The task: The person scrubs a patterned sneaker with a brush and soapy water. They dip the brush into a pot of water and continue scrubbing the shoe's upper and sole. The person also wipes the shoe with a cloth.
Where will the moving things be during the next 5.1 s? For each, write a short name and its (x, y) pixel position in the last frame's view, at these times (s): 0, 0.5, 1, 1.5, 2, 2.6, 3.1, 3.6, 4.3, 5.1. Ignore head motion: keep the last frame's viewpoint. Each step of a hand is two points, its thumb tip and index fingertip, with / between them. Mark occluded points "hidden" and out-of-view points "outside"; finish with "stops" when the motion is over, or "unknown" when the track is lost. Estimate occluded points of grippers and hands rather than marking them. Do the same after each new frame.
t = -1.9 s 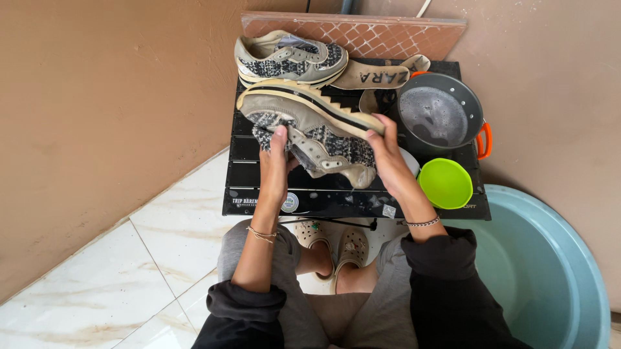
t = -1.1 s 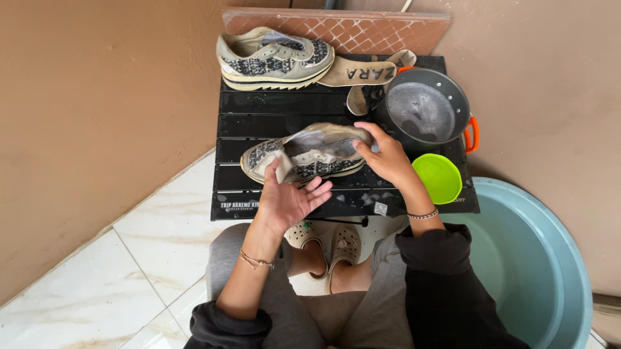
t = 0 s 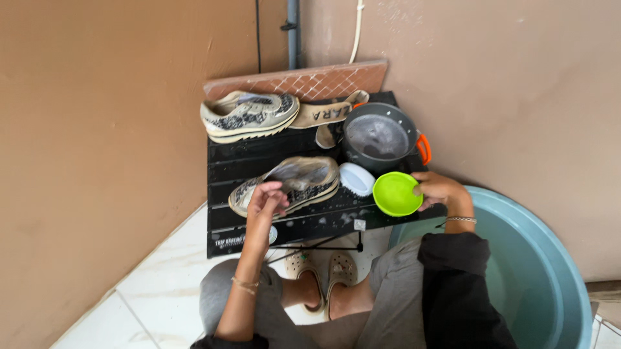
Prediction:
lime green bowl: (397, 194) (357, 174) (368, 162) (399, 194) (394, 189) (386, 184) stops
pale blue scrub brush: (356, 178) (356, 178) (356, 178) (356, 178) (356, 178) (341, 175) (364, 136) (314, 168) (298, 194) (305, 189)
left hand: (278, 194)/(280, 185) (301, 200)/(291, 176) (299, 199)/(298, 184) (256, 181)/(251, 168) (250, 170)/(251, 159) (257, 163)/(252, 152) (270, 170)/(269, 169) (291, 183)/(283, 176) (296, 182)/(292, 176) (305, 185)/(301, 179)
right hand: (411, 194)/(406, 177) (377, 169)/(372, 158) (390, 160)/(389, 156) (412, 183)/(412, 182) (405, 176)/(413, 174) (348, 180)/(351, 171) (369, 140)/(369, 132) (329, 177)/(317, 169) (295, 205)/(295, 204) (315, 193)/(318, 192)

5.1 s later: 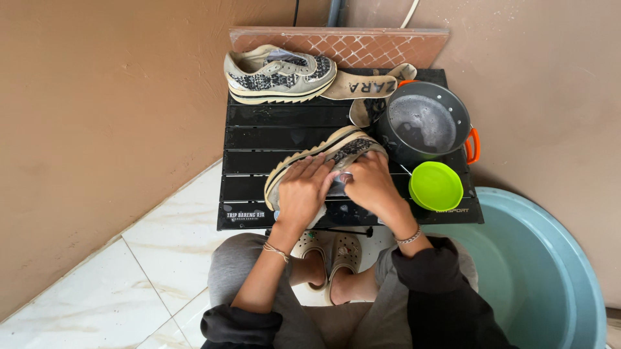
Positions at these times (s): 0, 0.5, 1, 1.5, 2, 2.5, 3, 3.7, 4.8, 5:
pale blue scrub brush: (340, 177) (339, 181) (338, 185) (339, 173) (336, 176) (333, 180) (336, 168) (340, 172) (378, 142) (345, 159)
left hand: (338, 172)/(334, 163) (338, 171)/(333, 162) (336, 168)/(331, 160) (332, 166)/(330, 156) (331, 165)/(330, 157) (329, 165)/(330, 158) (331, 162)/(331, 155) (334, 166)/(333, 161) (322, 159)/(320, 153) (318, 157)/(317, 152)
right hand: (344, 180)/(347, 178) (330, 198)/(331, 194) (341, 186)/(339, 184) (340, 177)/(339, 178) (321, 186)/(323, 192) (327, 180)/(325, 183) (340, 170)/(339, 172) (349, 173)/(346, 176) (402, 139)/(392, 134) (370, 149)/(373, 141)

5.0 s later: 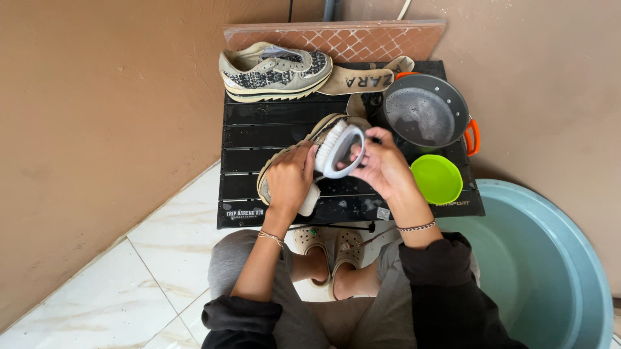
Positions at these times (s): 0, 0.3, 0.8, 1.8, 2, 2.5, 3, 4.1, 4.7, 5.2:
pale blue scrub brush: (341, 150) (340, 152) (343, 155) (336, 169) (346, 154) (339, 175) (353, 161) (350, 170) stops
left hand: (313, 149)/(312, 144) (316, 148)/(315, 144) (329, 155)/(324, 148) (329, 156)/(326, 148) (332, 157)/(330, 148) (333, 158)/(329, 150) (335, 161)/(331, 152) stops
right hand: (365, 140)/(368, 131) (353, 158)/(354, 139) (325, 177)/(332, 165) (335, 178)/(334, 171) (338, 173)/(338, 167) (333, 184)/(331, 179) (355, 171)/(354, 163) (343, 194)/(348, 159) (339, 183)/(347, 148) (341, 188)/(341, 159)

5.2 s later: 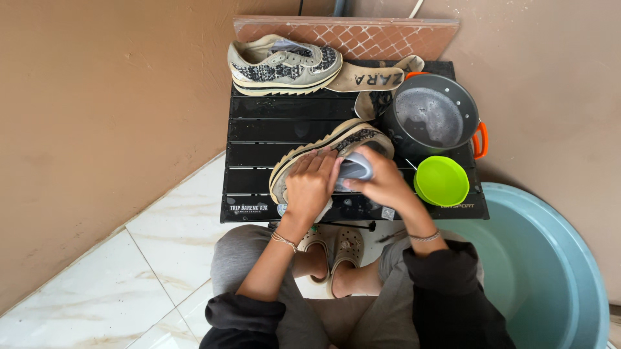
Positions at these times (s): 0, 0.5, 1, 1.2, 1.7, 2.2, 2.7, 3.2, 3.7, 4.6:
pale blue scrub brush: (355, 168) (363, 165) (369, 154) (362, 168) (357, 168) (355, 166) (358, 168) (365, 158) (372, 159) (371, 159)
right hand: (347, 185)/(347, 157) (355, 181)/(361, 147) (361, 168)/(373, 135) (357, 182)/(360, 149) (345, 182)/(352, 151) (344, 180)/(353, 154) (350, 182)/(358, 157) (356, 173)/(371, 139) (362, 172)/(375, 148) (364, 173)/(379, 152)

